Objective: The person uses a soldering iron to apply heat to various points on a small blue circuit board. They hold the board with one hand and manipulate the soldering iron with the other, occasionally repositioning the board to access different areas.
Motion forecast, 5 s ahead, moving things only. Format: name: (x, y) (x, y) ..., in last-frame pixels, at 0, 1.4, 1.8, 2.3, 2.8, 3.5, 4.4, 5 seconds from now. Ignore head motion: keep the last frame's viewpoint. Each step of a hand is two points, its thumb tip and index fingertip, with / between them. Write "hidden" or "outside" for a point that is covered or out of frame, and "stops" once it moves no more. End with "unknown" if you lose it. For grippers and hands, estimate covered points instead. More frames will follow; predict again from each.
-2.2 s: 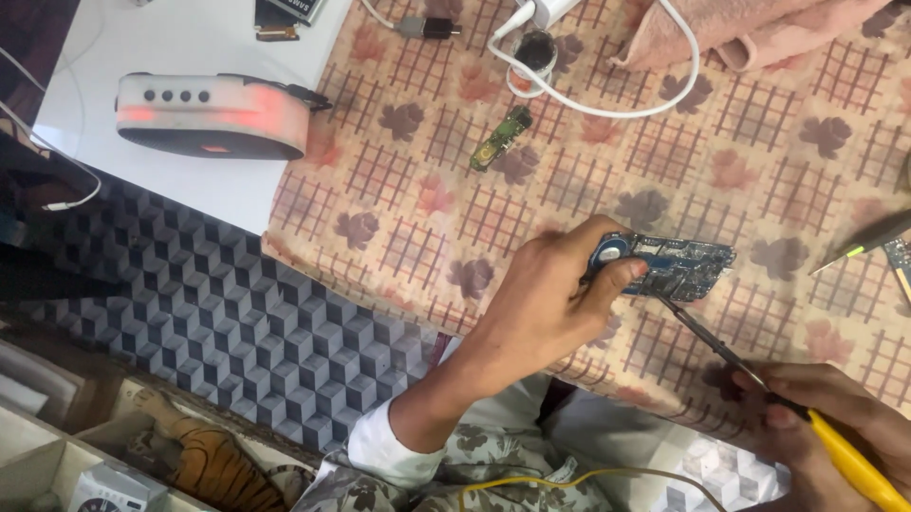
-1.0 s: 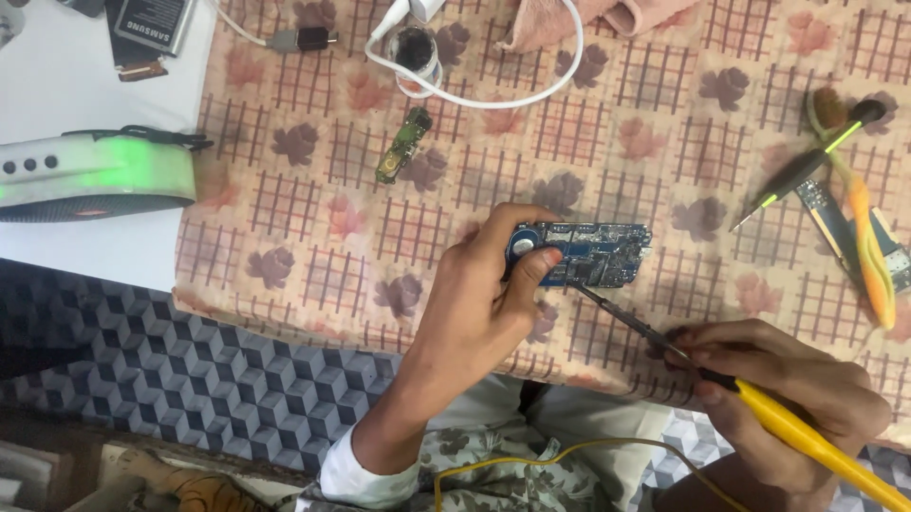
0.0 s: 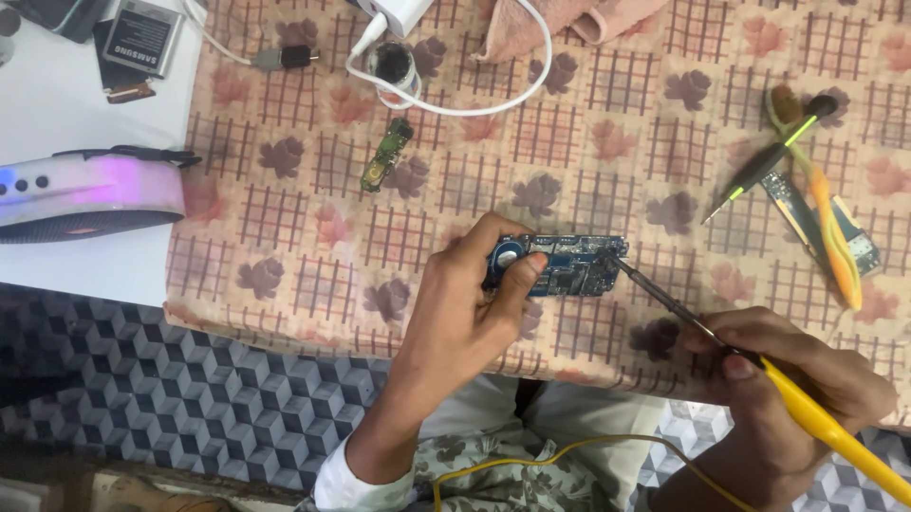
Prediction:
yellow soldering iron: (780, 380) (779, 384) (762, 381) (757, 389) (757, 389) (764, 390) (751, 393) (747, 395)
left hand: (541, 259)/(530, 248) (540, 271)/(548, 244) (543, 270)/(546, 244) (540, 272)/(547, 246) (540, 271)/(544, 243) (541, 271)/(546, 247) (536, 267)/(530, 253) (523, 259)/(541, 248)
right hand: (748, 354)/(740, 331) (725, 356)/(726, 335) (707, 355)/(713, 334) (696, 349)/(711, 334) (701, 347)/(711, 335) (704, 349)/(714, 330) (696, 352)/(703, 339) (684, 366)/(693, 337)

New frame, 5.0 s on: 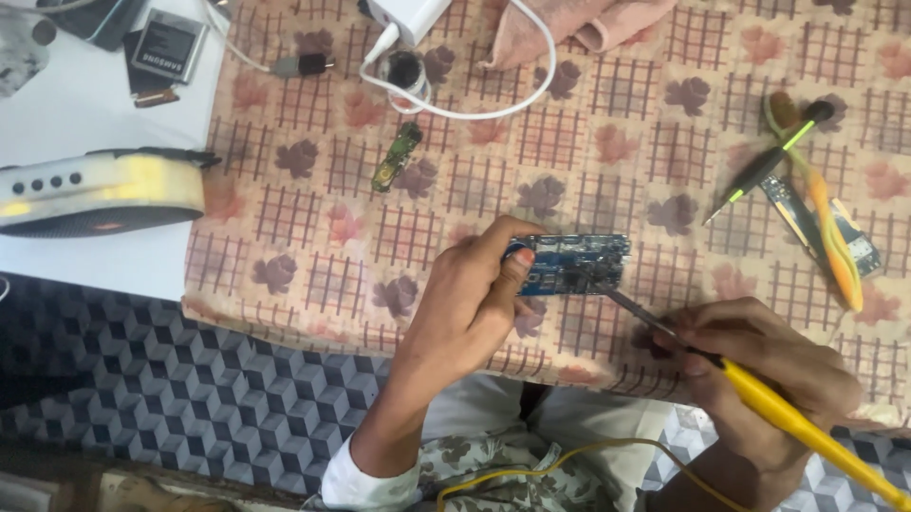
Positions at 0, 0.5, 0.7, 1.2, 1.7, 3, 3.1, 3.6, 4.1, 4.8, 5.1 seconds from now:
small blue circuit board: (564, 265) (569, 267) (570, 263) (564, 256) (558, 256) (567, 250) stops
yellow soldering iron: (747, 384) (733, 383) (744, 384) (748, 381) (704, 407) (710, 399) (712, 402) (718, 405) (730, 397) stops
left hand: (526, 251)/(544, 241) (516, 258)/(537, 248) (523, 251)/(537, 245) (518, 241)/(535, 239) (521, 241)/(535, 225) (544, 247)/(528, 251) stops
right hand: (685, 356)/(693, 328) (668, 364)/(671, 336) (674, 376)/(680, 360) (696, 356)/(695, 339) (657, 370)/(668, 352) (671, 364)/(677, 342) (672, 369)/(676, 343) (676, 363)/(681, 348) (688, 358)/(690, 347) (683, 351)/(687, 341) (691, 353)/(692, 345)

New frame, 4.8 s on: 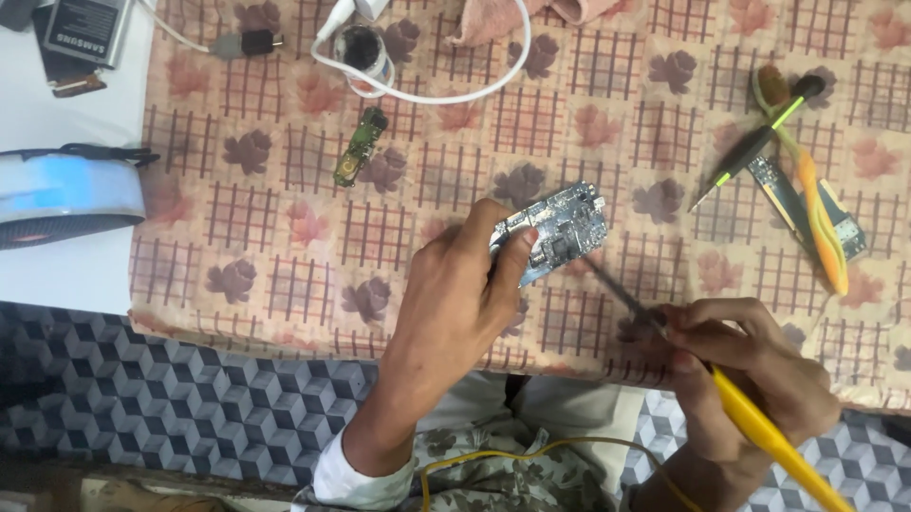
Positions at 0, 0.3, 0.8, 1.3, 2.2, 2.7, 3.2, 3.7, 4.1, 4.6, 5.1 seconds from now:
small blue circuit board: (549, 235) (548, 234) (551, 232) (548, 235) (549, 231) (550, 233) (550, 235) (556, 241) (553, 301) (573, 295) (569, 297)
yellow soldering iron: (726, 388) (721, 386) (723, 386) (720, 391) (722, 388) (725, 380) (739, 390) (755, 394) (776, 401) outside (909, 344)
left hand: (527, 233)/(511, 233) (525, 235)/(511, 232) (532, 234)/(516, 233) (526, 238)/(510, 237) (525, 235)/(511, 232) (527, 235)/(514, 234) (527, 237)/(515, 236) (531, 244)/(523, 239) (537, 286)/(533, 277) (563, 281)/(563, 246) (560, 282)/(561, 253)
right hand: (674, 341)/(678, 330) (683, 344)/(682, 333) (677, 344)/(677, 336) (670, 347)/(670, 337) (674, 342)/(679, 329) (684, 332)/(685, 327) (697, 356)/(697, 358) (734, 362)/(684, 357) (761, 396)/(765, 376) outside/(903, 257) outside/(843, 216)

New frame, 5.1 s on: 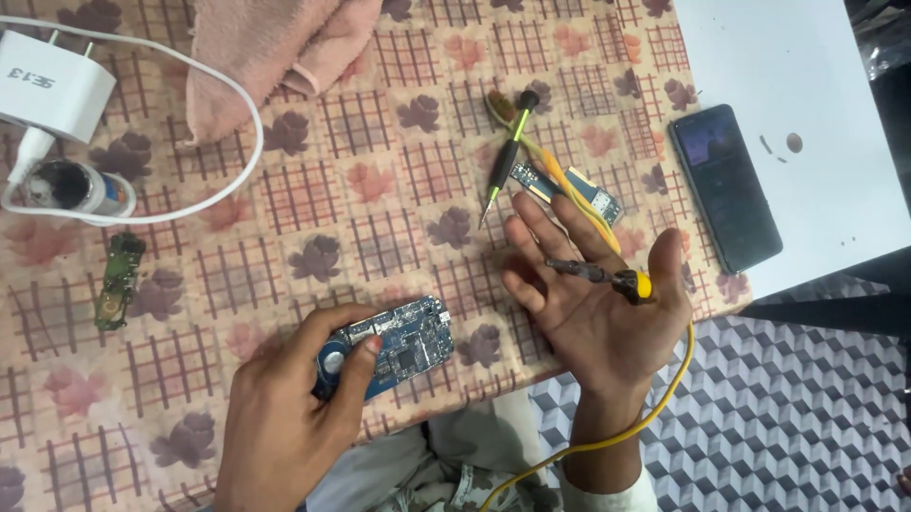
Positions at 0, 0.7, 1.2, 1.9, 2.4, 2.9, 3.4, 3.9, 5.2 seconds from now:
small blue circuit board: (387, 348) (384, 345) (373, 347) (355, 349) (358, 352) (365, 351) (363, 353) (362, 340) (368, 341)
yellow soldering iron: (633, 283) (628, 279) (611, 297) (546, 339) (538, 346) (536, 350) (539, 350) (519, 360) (519, 348)
left hand: (373, 339)/(367, 310) (368, 337)/(361, 311) (356, 334)/(348, 315) (319, 319)/(322, 338) (317, 322)/(328, 343) (324, 323)/(333, 346) (323, 320)/(326, 359) (325, 319)/(328, 345) (329, 323)/(328, 354)
right hand: (682, 235)/(559, 204) (675, 237)/(562, 201) (649, 253)/(584, 300) (517, 346)/(527, 328) (503, 349)/(515, 333) (499, 347)/(507, 329) (506, 345)/(512, 326) (486, 362)/(495, 358) (488, 369)/(493, 363)

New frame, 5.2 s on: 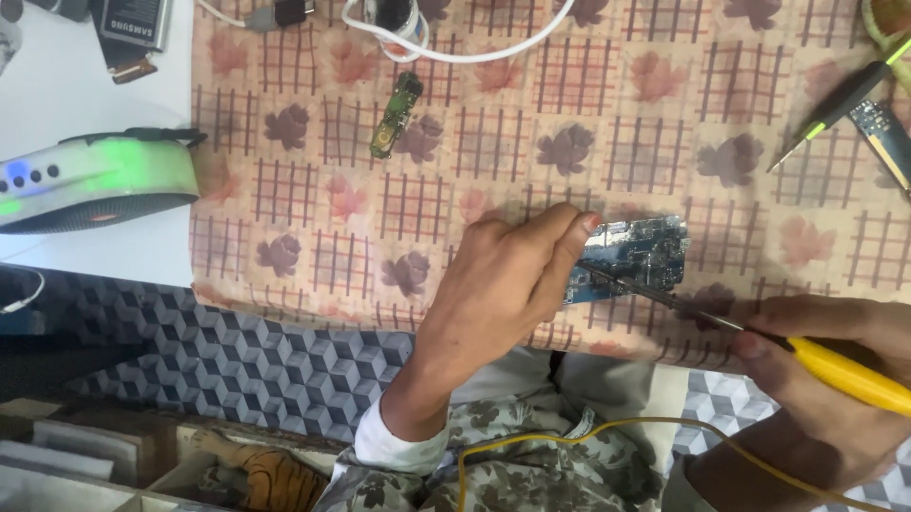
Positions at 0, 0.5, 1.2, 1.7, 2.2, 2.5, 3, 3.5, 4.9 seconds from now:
yellow soldering iron: (800, 350) (784, 357) (792, 366) (804, 378) (853, 380) (869, 373) (817, 374) (807, 373) (812, 378)
right hand: (737, 353)/(746, 349) (732, 357)/(742, 353) (746, 344)/(760, 346) (762, 346)/(780, 343) (805, 339)/(821, 342) (811, 335)/(825, 336) (761, 349)/(786, 342) (743, 360)/(771, 359) (751, 349)/(774, 352)

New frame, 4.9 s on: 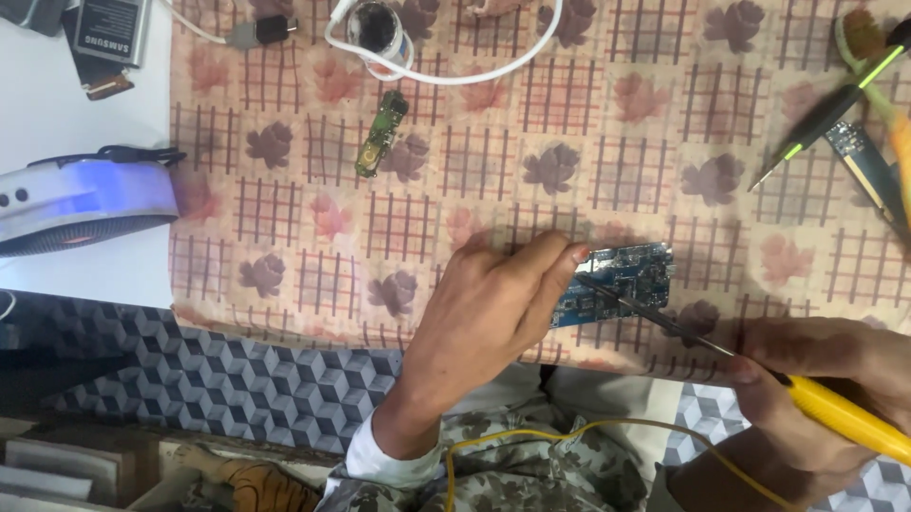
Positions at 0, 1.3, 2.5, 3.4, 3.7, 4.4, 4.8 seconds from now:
yellow soldering iron: (797, 388) (831, 394) (833, 393) (820, 393) (791, 397) (769, 381) (775, 390)
right hand: (737, 359)/(760, 362) (775, 350)/(796, 353) (780, 352)/(804, 354) (752, 340)/(783, 336) (746, 367)/(764, 361) (736, 358)/(751, 350) (730, 363)/(750, 350)

